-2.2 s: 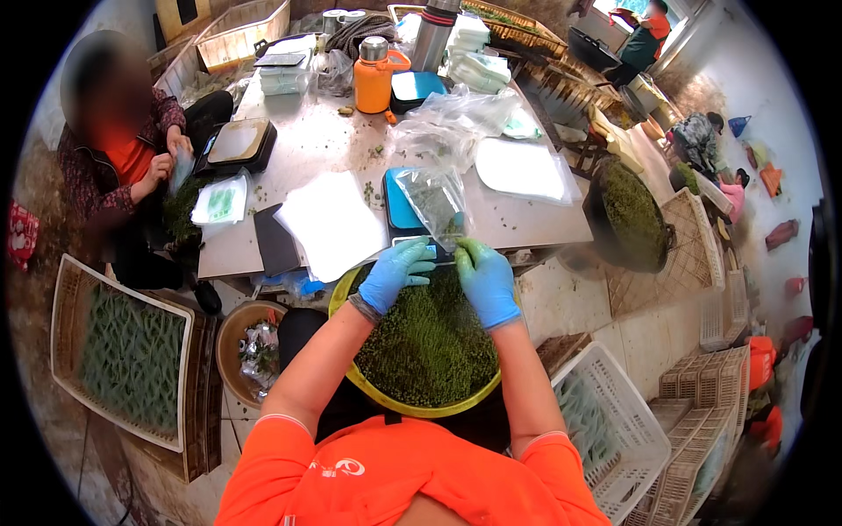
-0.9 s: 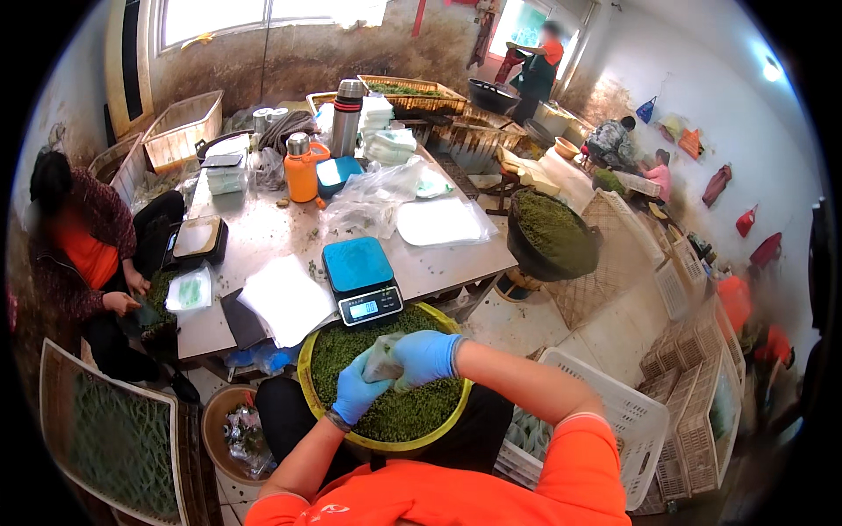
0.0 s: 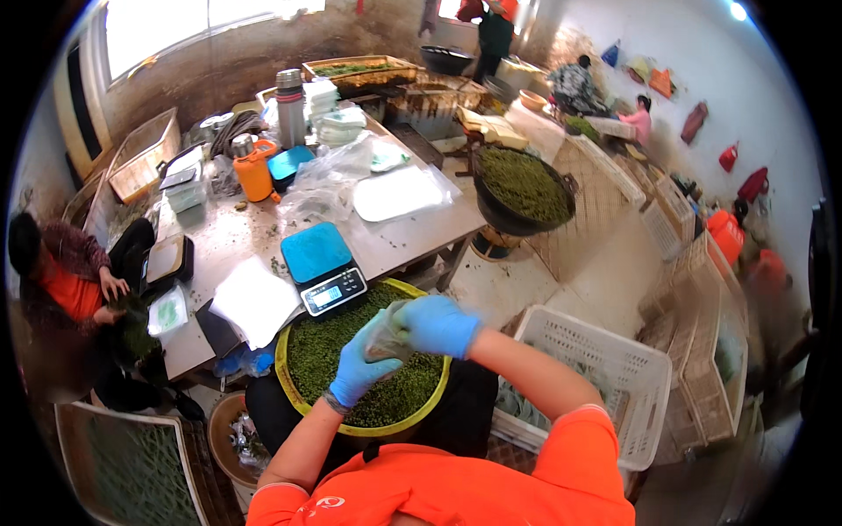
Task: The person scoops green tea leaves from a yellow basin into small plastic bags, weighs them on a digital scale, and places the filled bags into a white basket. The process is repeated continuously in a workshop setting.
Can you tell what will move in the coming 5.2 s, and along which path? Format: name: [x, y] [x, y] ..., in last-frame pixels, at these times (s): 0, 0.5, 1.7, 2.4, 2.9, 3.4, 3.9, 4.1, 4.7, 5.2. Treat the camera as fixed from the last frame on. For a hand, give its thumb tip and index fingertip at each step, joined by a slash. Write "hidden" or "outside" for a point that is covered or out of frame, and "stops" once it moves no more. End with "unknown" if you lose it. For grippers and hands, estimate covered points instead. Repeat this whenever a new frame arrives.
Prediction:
small clear plastic bag of green leaves: [387, 335] [470, 359] [591, 431] hidden hidden hidden hidden hidden hidden hidden
small clear plastic bag: hidden hidden hidden hidden hidden hidden [241, 304] [325, 332] [351, 345] [354, 340]
left hand: [401, 362]/[387, 319] [422, 387]/[432, 346] [388, 389]/[391, 377] [372, 385]/[376, 375] [353, 369]/[352, 351] [267, 309]/[257, 308] [267, 313]/[260, 316] [317, 336]/[315, 340] [362, 357]/[361, 363] [374, 381]/[362, 355]
right hand: [402, 340]/[406, 332] [489, 347]/[478, 347] [586, 438]/[585, 439] [617, 436]/[617, 438] [593, 445]/[591, 444] [557, 344]/[559, 337] [344, 373]/[343, 372] [343, 346]/[343, 341] [357, 369]/[372, 367] [373, 370]/[373, 364]

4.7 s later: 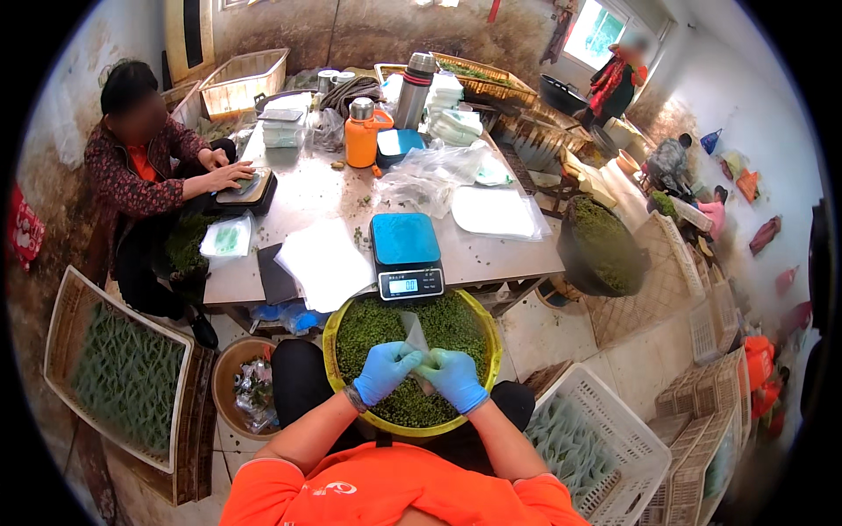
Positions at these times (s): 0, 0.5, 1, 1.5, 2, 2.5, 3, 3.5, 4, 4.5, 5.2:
small clear plastic bag: [416, 342] [416, 337] [381, 350] [352, 342] [381, 336] [386, 343] [371, 343] [416, 340] [424, 348] [414, 355] [422, 344]
handful of green tea leaves: hidden hidden hidden hidden hidden hidden [417, 352] [461, 302] [455, 293] [433, 322] [433, 326]
left hand: [424, 357]/[419, 361] [420, 382]/[418, 354] [373, 383]/[396, 352] [331, 343]/[335, 321] [363, 336]/[370, 321] [367, 344]/[377, 331] [355, 342]/[363, 330] [403, 330]/[411, 324] [418, 327]/[421, 337] [413, 326]/[416, 333] [424, 321]/[428, 330]
right hand: [413, 366]/[427, 369] [424, 372]/[424, 366] [416, 387]/[421, 379] [389, 334]/[398, 318] [397, 350]/[413, 324] [403, 379]/[400, 342] [409, 363]/[404, 353] [460, 304]/[448, 283] [437, 310]/[442, 286] [428, 345]/[431, 322] [458, 325]/[454, 307]

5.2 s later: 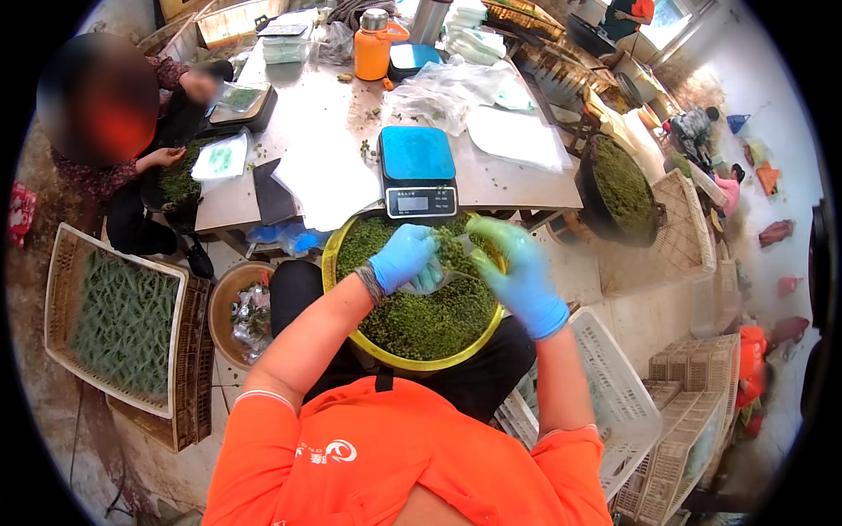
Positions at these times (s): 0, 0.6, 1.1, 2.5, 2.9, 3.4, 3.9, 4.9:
small clear plastic bag: [433, 270] [443, 264] [440, 265] [440, 243] [448, 253] [447, 250] [446, 252] [440, 258]
left hand: [437, 244]/[441, 254] [425, 243]/[426, 238] [434, 280]/[429, 277] [423, 265]/[424, 262] [426, 277]/[431, 275] [428, 273]/[429, 272] [427, 278]/[430, 277] [432, 295]/[425, 236]
right hand: [477, 252]/[475, 231] [457, 243]/[464, 240] [448, 249]/[447, 237] [445, 293]/[441, 286] [468, 239]/[462, 226] [445, 304]/[446, 297] [476, 237]/[469, 222] [434, 274]/[438, 276]

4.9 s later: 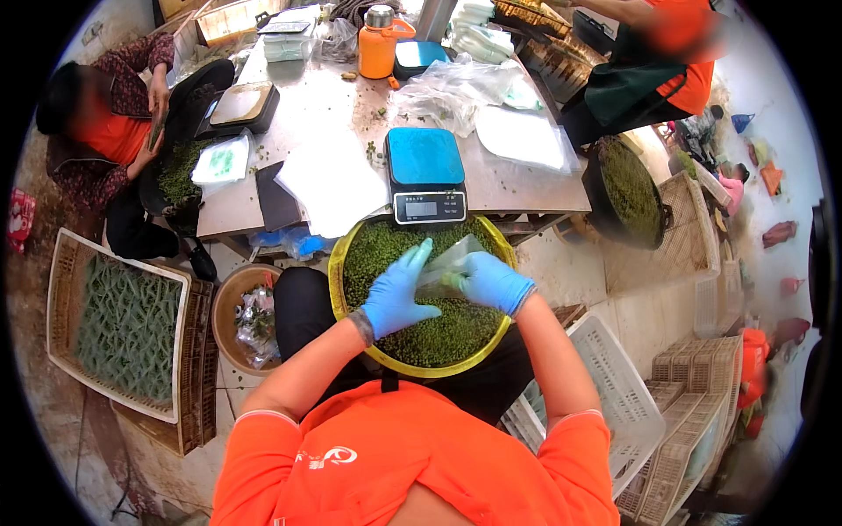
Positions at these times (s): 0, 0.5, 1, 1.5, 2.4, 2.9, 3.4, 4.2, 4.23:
small clear plastic bag: [447, 267] [455, 136] [446, 161] stops
left hand: [438, 303]/[431, 243] [399, 267]/[387, 217] [432, 203]/[447, 207] [432, 180]/[455, 179] [409, 266]/[424, 268] [406, 261]/[425, 265] [405, 263]/[420, 259] [419, 291]/[435, 267] [416, 291]/[430, 264]
right hand: [440, 282]/[445, 283] [465, 160]/[466, 163] [446, 203]/[452, 189] [439, 202]/[447, 199] [420, 291]/[420, 271] [446, 237]/[451, 222] [421, 296]/[431, 264] [426, 284]/[420, 276] [426, 287]/[421, 280]

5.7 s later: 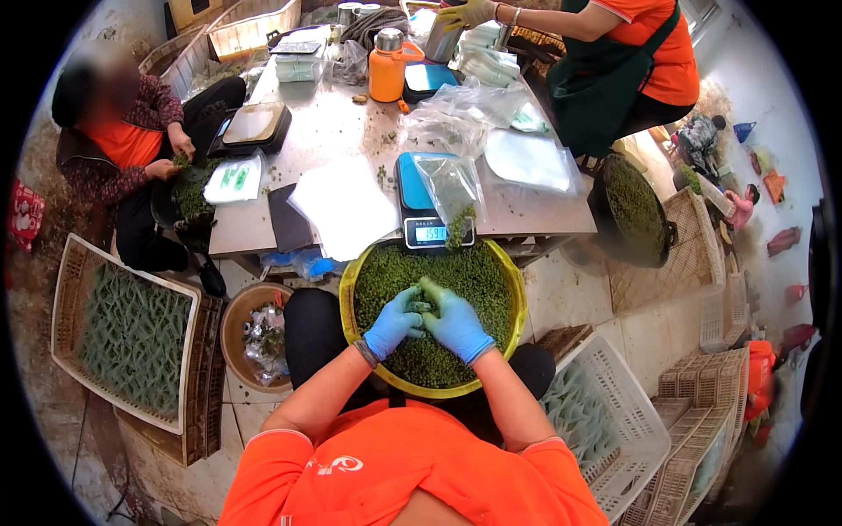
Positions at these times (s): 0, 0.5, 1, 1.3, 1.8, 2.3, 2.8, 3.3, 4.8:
small clear plastic bag: [450, 192] [450, 192] [450, 192] [450, 192] [450, 192] [450, 192] [450, 192] [450, 192] [470, 331]
left hand: [421, 317]/[419, 288] [424, 315]/[421, 285] [430, 318]/[430, 294] [425, 306]/[422, 284] [423, 301]/[422, 326] [411, 302]/[411, 325] [428, 328]/[436, 299] [429, 326]/[434, 319] [469, 366]/[477, 321]
right hand: [426, 302]/[432, 276] [444, 268]/[444, 274] [461, 218]/[465, 228] [435, 306]/[443, 308] [449, 287]/[456, 290] [464, 257]/[469, 232] [431, 320]/[436, 317] [459, 253]/[456, 251] [453, 345]/[452, 342]

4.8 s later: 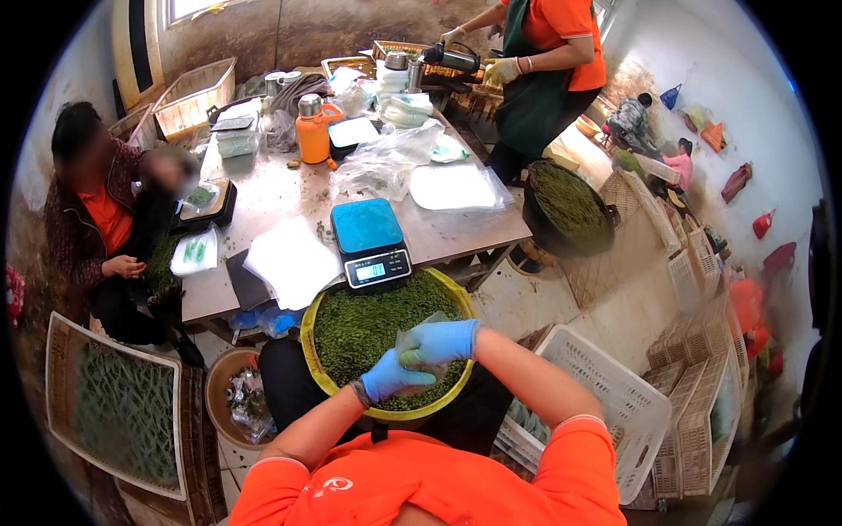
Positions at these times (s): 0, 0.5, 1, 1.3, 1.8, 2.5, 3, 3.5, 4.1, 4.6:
small clear plastic bag: [424, 350] [418, 336] [423, 329] [420, 334] [382, 312] [636, 405] [580, 467] hidden hidden hidden
left hand: [430, 381]/[430, 340] [426, 357]/[416, 314] [437, 353]/[419, 303] [438, 361]/[431, 319] [408, 345]/[407, 323] [433, 358]/[437, 335] [417, 372]/[418, 358] [411, 358]/[411, 341] [300, 278]/[287, 277] [310, 273]/[307, 284]
right hand: [408, 363]/[408, 362] [428, 367]/[417, 351] [420, 363]/[423, 353] [428, 361]/[428, 356] [444, 334]/[458, 290] [645, 400]/[642, 397] [582, 460]/[581, 464] [573, 474]/[570, 476] [480, 359]/[484, 346] [389, 350]/[388, 332]

